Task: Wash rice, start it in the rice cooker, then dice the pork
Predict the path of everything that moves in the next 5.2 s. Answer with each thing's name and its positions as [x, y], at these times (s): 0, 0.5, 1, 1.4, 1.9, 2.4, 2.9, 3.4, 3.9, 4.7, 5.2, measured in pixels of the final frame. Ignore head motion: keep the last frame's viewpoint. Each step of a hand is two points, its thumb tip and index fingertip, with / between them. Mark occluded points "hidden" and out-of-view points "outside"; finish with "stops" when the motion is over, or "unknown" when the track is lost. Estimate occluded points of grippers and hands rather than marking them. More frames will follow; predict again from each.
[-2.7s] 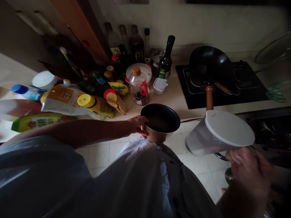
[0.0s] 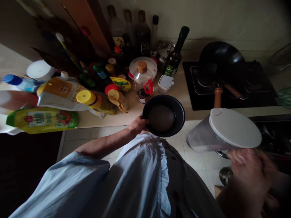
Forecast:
black rice cooker inner pot: [163, 116] [150, 121] [134, 128] [125, 135] [120, 146] [65, 174] outside outside hidden outside outside
clear pitcher with white lid: [222, 132] [197, 101] [177, 88] [173, 87] [172, 86] [172, 86] hidden hidden hidden hidden hidden
left hand: [149, 123]/[151, 117] [136, 133]/[137, 126] [121, 146]/[122, 137] [113, 156]/[112, 148] [105, 168]/[107, 155] unknown
right hand: [242, 147]/[247, 162] [209, 113]/[210, 124] [185, 100]/[185, 107] [182, 94]/[181, 100] [146, 146]/[148, 125] [78, 179]/[79, 172] outside outside outside outside outside

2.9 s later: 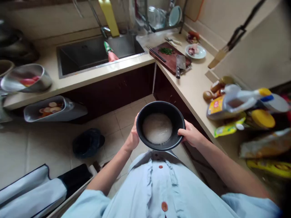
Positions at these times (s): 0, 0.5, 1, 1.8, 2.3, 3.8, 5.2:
black rice cooker inner pot: [161, 125] [111, 75] [71, 51] [68, 48] [73, 46] [80, 44] [66, 49]
left hand: [134, 130]/[145, 115] [80, 77]/[97, 80] [36, 41]/[55, 52] unknown
right hand: [179, 133]/[176, 123] [128, 76]/[124, 74] [91, 54]/[92, 55] [82, 47]/[82, 46] [85, 45]/[87, 45] [88, 38]/[84, 37] [79, 45]/[78, 46]

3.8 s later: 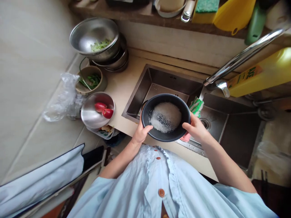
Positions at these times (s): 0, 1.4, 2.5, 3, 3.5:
black rice cooker inner pot: [165, 117] [140, 138] outside outside outside
left hand: [151, 124]/[144, 109] [128, 154]/[116, 134] outside outside unknown
right hand: [181, 125]/[179, 113] [159, 141]/[157, 132] outside/[85, 211] outside outside

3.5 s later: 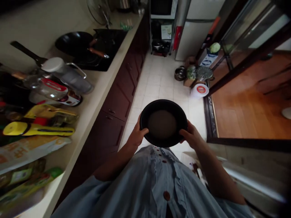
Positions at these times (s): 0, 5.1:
black rice cooker inner pot: [163, 123] [131, 16]
right hand: [178, 131]/[176, 119] outside

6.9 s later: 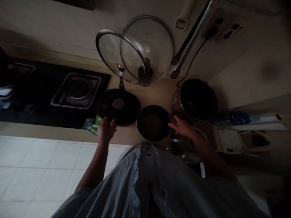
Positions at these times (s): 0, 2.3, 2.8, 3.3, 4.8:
black rice cooker inner pot: [154, 123] [203, 101] [203, 99] [203, 99] hidden
black rice cooker lid: [118, 107] [118, 107] [118, 107] [120, 107] [215, 98]
right hand: [169, 123]/[173, 117] [213, 105]/[216, 105] [177, 109]/[175, 102] [118, 112]/[114, 99] [221, 80]/[228, 79]

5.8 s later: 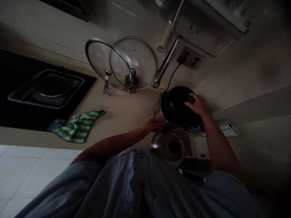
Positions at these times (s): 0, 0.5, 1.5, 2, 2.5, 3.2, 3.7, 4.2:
left hand: [164, 122]/[164, 124] [163, 120]/[162, 123] [171, 112]/[170, 98] [170, 111]/[169, 99] [162, 110]/[160, 102] [172, 98]/[175, 97] [186, 71]/[189, 67] [188, 74]/[191, 67]
right hand: [185, 102]/[188, 95] [179, 101]/[181, 94] [177, 101]/[182, 95] [178, 99]/[183, 95] [178, 97]/[184, 97] [189, 131]/[190, 126] unknown

